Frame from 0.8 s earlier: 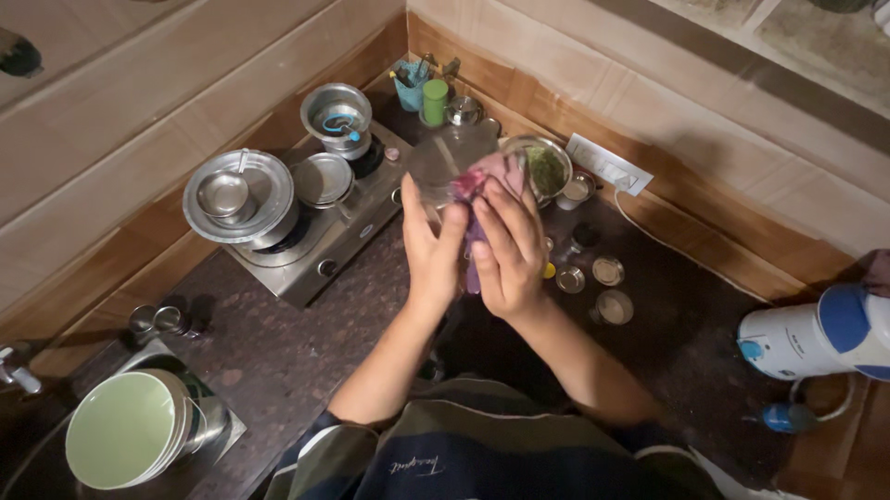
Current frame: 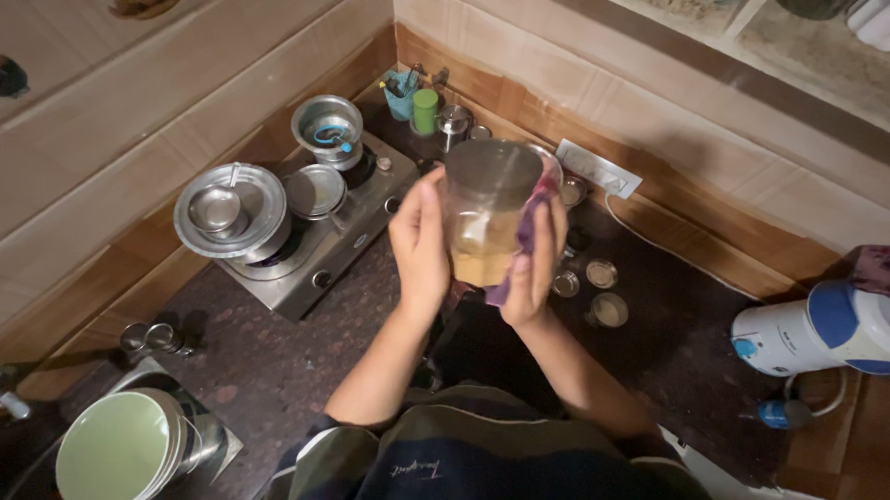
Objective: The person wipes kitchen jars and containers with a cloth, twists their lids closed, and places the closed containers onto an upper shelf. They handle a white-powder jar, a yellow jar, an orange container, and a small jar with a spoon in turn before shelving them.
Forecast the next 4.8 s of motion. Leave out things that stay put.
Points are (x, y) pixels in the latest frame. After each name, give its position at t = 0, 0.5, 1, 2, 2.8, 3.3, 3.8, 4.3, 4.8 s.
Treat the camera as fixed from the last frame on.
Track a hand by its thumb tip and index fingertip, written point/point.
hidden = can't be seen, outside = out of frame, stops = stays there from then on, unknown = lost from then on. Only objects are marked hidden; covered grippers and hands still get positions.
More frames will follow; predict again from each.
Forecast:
clear jar of tan powder with dark lid: (489, 215) (489, 229) (466, 171) (463, 202) (539, 236) (653, 260) outside outside outside
pink and purple cloth: (528, 229) (544, 234) (498, 283) (472, 228) (552, 242) (687, 357) (836, 321) outside outside
left hand: (431, 189)/(449, 169) (448, 235)/(467, 162) (504, 213)/(426, 150) (495, 236)/(448, 169) (547, 276)/(550, 202) (656, 270)/(660, 212) (865, 214)/outside outside outside
right hand: (529, 258)/(544, 197) (551, 222)/(524, 162) (517, 241)/(502, 227) (492, 233)/(471, 202) (571, 262)/(558, 224) (722, 295)/(700, 284) (841, 255)/outside outside outside

